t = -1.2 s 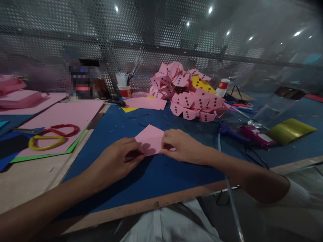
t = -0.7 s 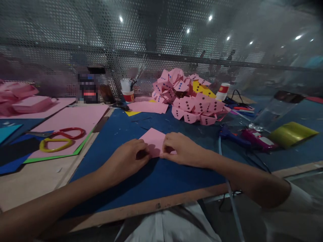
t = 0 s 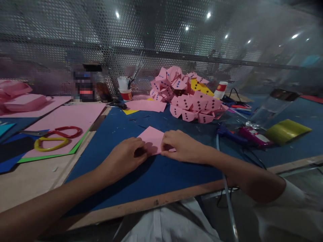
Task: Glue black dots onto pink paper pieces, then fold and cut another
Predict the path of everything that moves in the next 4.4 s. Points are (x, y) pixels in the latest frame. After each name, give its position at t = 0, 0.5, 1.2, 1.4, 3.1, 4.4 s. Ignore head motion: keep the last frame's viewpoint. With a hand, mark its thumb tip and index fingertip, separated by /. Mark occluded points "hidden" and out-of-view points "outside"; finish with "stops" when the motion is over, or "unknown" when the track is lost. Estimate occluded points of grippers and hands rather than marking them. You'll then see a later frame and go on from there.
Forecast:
right hand: (163, 153)/(163, 152) (167, 152)/(167, 152) (176, 149)/(176, 150) (177, 149)/(178, 149) (185, 148)/(184, 149) (165, 151)/(166, 151)

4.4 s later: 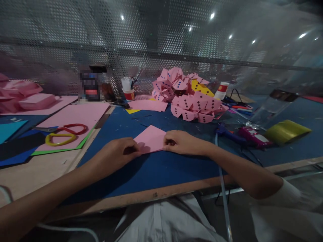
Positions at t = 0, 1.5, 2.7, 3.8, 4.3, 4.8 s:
left hand: (142, 151)/(138, 154) (135, 152)/(131, 154) (148, 150)/(144, 152) (146, 151)/(157, 151) (155, 156)/(162, 152) (162, 156)/(165, 153)
right hand: (165, 148)/(166, 148) (165, 148)/(166, 148) (164, 148)/(165, 148) (166, 143)/(169, 147) (170, 148)/(169, 148) (180, 149)/(178, 146)

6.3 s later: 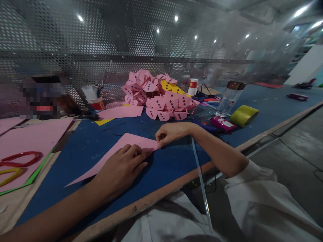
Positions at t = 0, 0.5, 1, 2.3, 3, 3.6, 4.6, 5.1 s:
pink paper triangle: (129, 145) (129, 144) (129, 144) (130, 145) (129, 144) (129, 145) (129, 149) (126, 151)
left hand: (147, 162)/(149, 155) (146, 161)/(150, 155) (146, 161)/(152, 152) (146, 162)/(152, 153) (145, 161)/(149, 155) (139, 154)/(139, 157) (117, 164)/(116, 168) (106, 169)/(105, 172)
right hand: (160, 148)/(161, 147) (159, 149)/(161, 146) (163, 149)/(163, 147) (165, 150)/(167, 143) (152, 152)/(154, 149) (149, 153)/(151, 150) (146, 154)/(150, 152) (146, 155)/(150, 153)

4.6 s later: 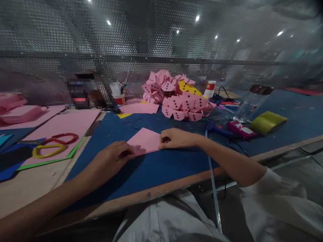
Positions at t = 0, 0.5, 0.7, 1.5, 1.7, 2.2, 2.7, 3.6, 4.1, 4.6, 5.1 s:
pink paper triangle: (145, 141) (143, 143) (143, 143) (142, 143) (142, 143) (142, 143) (142, 143) (143, 142) (139, 139) stops
left hand: (135, 153)/(133, 156) (126, 156)/(124, 158) (123, 156)/(121, 158) (121, 157)/(116, 160) (120, 157)/(115, 160) (116, 159)/(112, 161) (113, 161)/(113, 158) (133, 155)/(129, 157) (130, 155)/(130, 155) (130, 155)/(130, 156) (130, 155)/(128, 157)
right hand: (160, 149)/(164, 147) (160, 149)/(163, 148) (159, 149)/(163, 148) (160, 149)/(164, 147) (160, 149)/(164, 147) (160, 148)/(164, 147) (160, 149)/(163, 147) (157, 150)/(159, 148) (136, 154)/(140, 153) (138, 155)/(140, 154) (143, 153)/(144, 152)

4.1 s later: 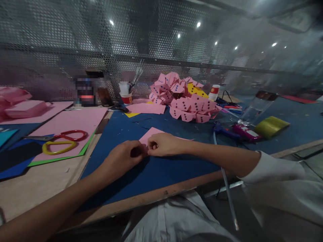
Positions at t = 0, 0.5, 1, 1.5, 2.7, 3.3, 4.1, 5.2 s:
pink paper triangle: (151, 138) (151, 138) (151, 139) (153, 141) (155, 141) (155, 141) (155, 141) (157, 142)
right hand: (149, 153)/(152, 152) (152, 154)/(153, 153) (156, 152)/(156, 151) (164, 152)/(162, 149) (173, 148)/(169, 146) (177, 148)/(171, 146) (185, 146)/(177, 143) (196, 143)/(184, 141)

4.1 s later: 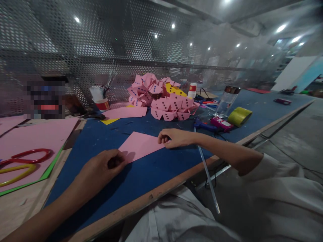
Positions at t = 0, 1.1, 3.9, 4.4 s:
left hand: (128, 161)/(123, 163) (129, 160)/(123, 163) (125, 162)/(123, 163) (119, 165)/(121, 161)
right hand: (168, 146)/(160, 144) (178, 141)/(167, 141) (152, 150)/(151, 149) (153, 149)/(151, 149)

